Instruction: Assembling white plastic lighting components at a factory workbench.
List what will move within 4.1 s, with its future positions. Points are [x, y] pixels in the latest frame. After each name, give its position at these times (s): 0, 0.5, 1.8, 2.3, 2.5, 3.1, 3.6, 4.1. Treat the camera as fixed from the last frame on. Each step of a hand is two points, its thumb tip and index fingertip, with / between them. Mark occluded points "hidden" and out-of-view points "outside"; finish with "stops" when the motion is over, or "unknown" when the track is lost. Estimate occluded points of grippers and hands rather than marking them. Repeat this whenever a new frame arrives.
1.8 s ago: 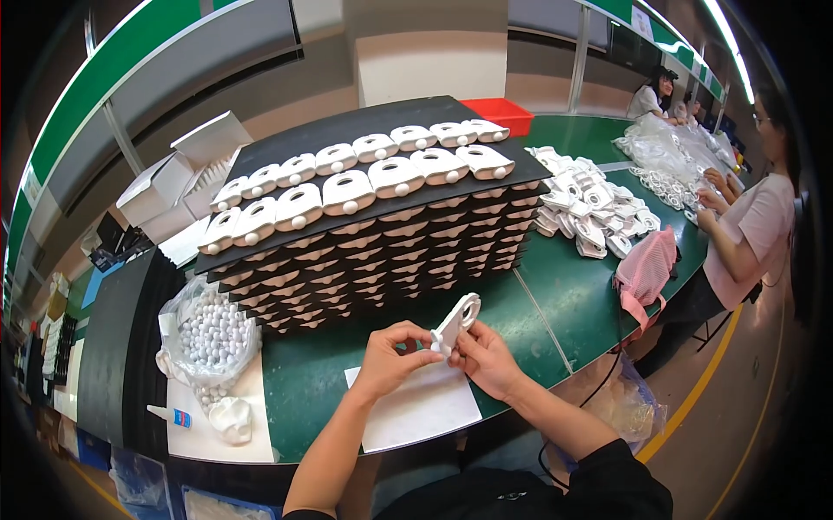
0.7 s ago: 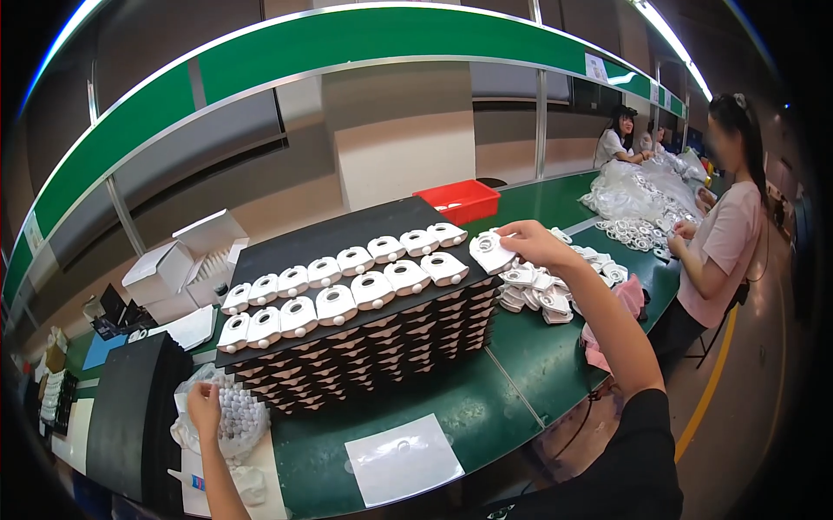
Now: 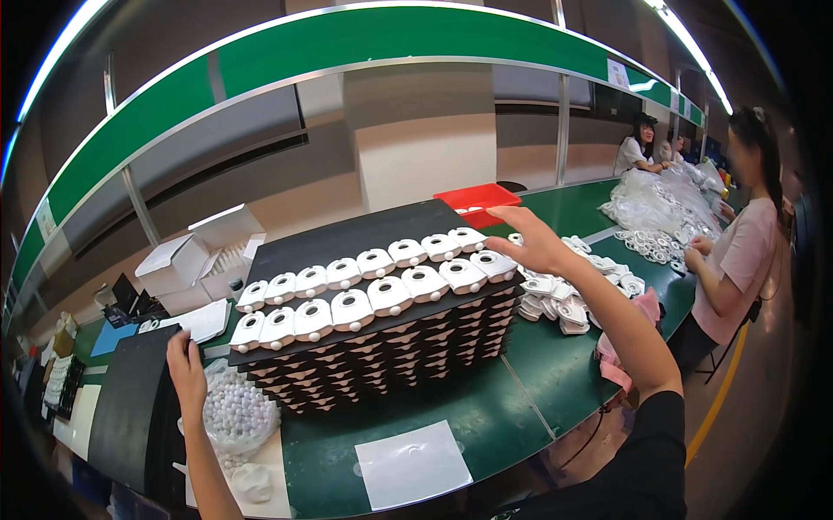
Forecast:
white plastic housing with round button: [493, 265] [455, 271] hidden [455, 223] stops
rows of assembled white housings: [349, 294] [351, 291] [344, 249] [370, 243] [369, 241] [369, 241] [364, 238] [359, 239]
left hand: [192, 348]/[187, 338] [314, 342]/[293, 275] [313, 272]/[302, 242] [335, 242]/[336, 234] [333, 239]/[336, 234] [346, 267]/[344, 251] [370, 254]/[372, 236] [378, 223]/[374, 212]
right hand: [488, 247]/[491, 214] [441, 296]/[432, 241] [406, 242]/[406, 216] [439, 213]/[440, 214] [438, 214]/[440, 217] [417, 217]/[415, 215] [440, 211]/[444, 216] [433, 242]/[429, 227]

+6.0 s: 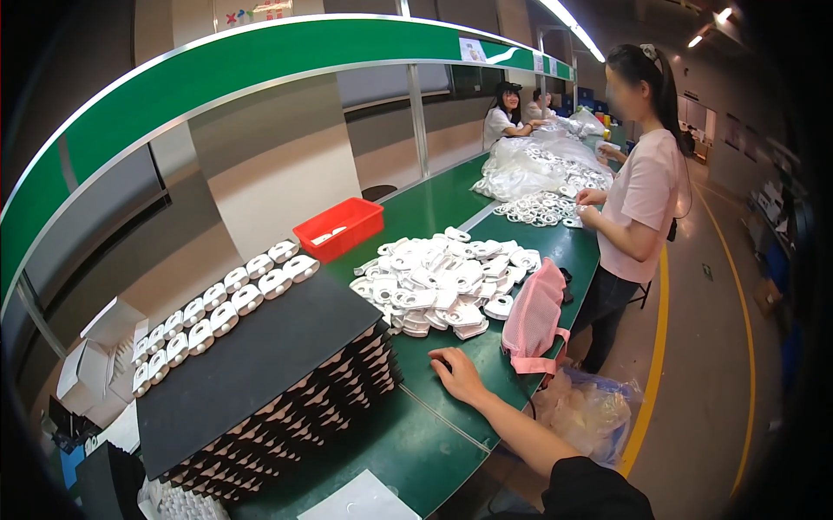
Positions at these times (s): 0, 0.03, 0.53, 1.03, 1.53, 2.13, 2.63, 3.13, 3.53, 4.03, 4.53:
left hand: [388, 508]/[396, 490] outside/[409, 502] outside outside outside outside [209, 360]/[200, 339] [210, 335]/[202, 325] [133, 352]/[136, 353] [138, 350]/[131, 347] [151, 384]/[147, 369]

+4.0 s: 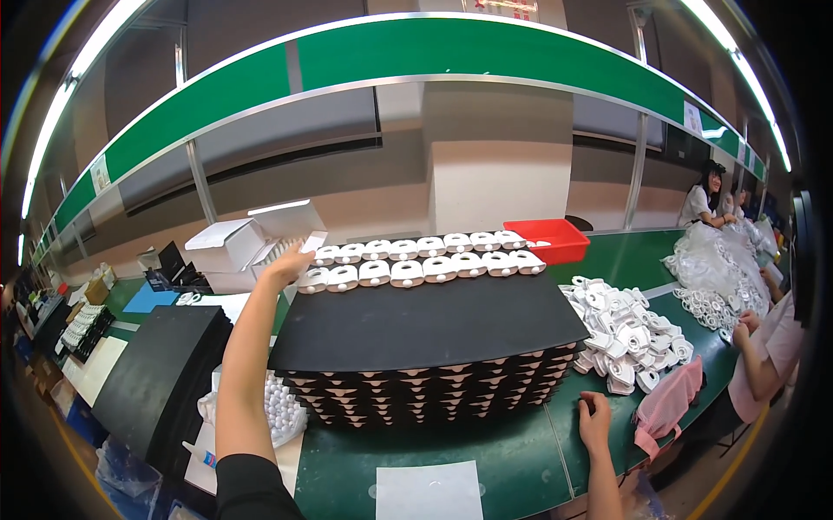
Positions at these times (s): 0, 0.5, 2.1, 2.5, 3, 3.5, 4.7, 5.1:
handful of white plastic housings: hidden hidden [677, 342] [677, 342] [662, 336] [660, 335] [658, 319] [627, 322]
left hand: [315, 255]/[304, 248] [315, 289]/[315, 275] [385, 515]/[409, 516] [296, 494]/[259, 481] unknown
right hand: [585, 403]/[586, 396] [585, 403]/[586, 396] [604, 385]/[607, 375] [674, 325]/[691, 325] [664, 317]/[688, 336] [654, 329]/[676, 337] [652, 310]/[654, 311] [619, 315]/[624, 305]

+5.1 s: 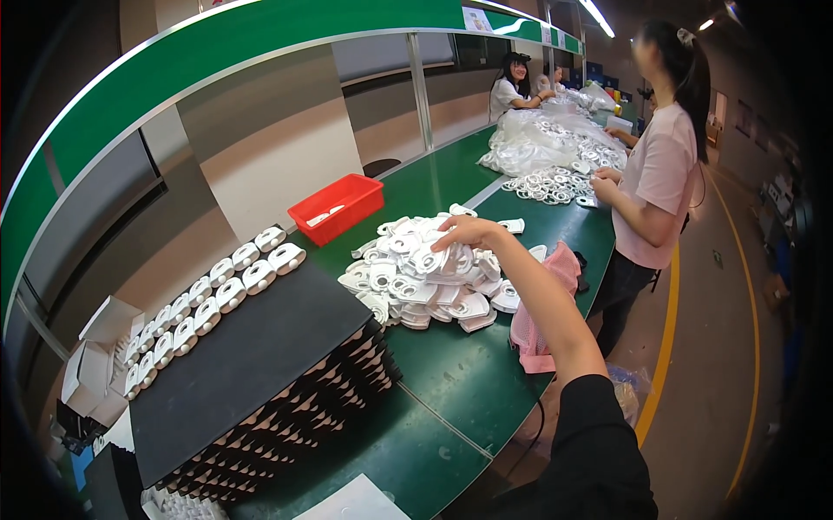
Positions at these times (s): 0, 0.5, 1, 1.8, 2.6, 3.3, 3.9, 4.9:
handful of white plastic housings: [442, 257] [421, 274] stops
white plastic housing with round hole: hidden hidden hidden hidden [486, 416] [486, 416] [486, 416] [453, 387]
right hand: [436, 251]/[441, 234] [450, 232]/[452, 228] [514, 276]/[525, 255] [481, 259]/[477, 228] [499, 251]/[503, 248] [513, 233]/[514, 234] [444, 273]/[435, 239] [452, 396]/[456, 385]

